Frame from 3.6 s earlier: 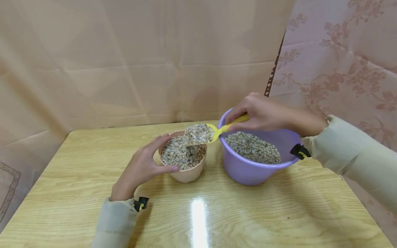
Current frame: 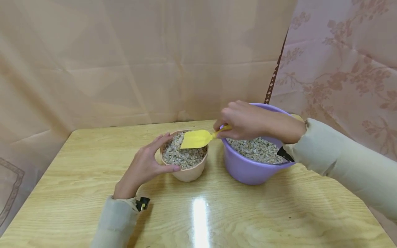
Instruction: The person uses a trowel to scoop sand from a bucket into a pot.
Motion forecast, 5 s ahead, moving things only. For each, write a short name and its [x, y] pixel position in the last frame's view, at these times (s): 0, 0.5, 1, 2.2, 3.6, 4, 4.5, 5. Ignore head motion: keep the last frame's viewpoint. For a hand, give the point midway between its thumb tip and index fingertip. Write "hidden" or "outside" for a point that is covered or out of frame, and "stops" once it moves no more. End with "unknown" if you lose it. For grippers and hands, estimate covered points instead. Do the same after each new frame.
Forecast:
yellow plastic trowel: [203, 138] [207, 140] [205, 142] [195, 135] [205, 141] [211, 144] [210, 148] [202, 150]
right hand: [218, 139] [219, 139] [218, 140] [206, 136] [219, 141] [225, 141] [228, 144] [217, 152]

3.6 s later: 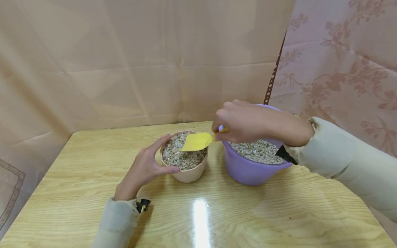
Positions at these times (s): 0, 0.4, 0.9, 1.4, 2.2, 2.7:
yellow plastic trowel: [203, 140] [210, 143] [208, 146] [201, 149] [199, 139] [200, 139]
right hand: [218, 140] [223, 141] [226, 143] [215, 151] [211, 143] [213, 142]

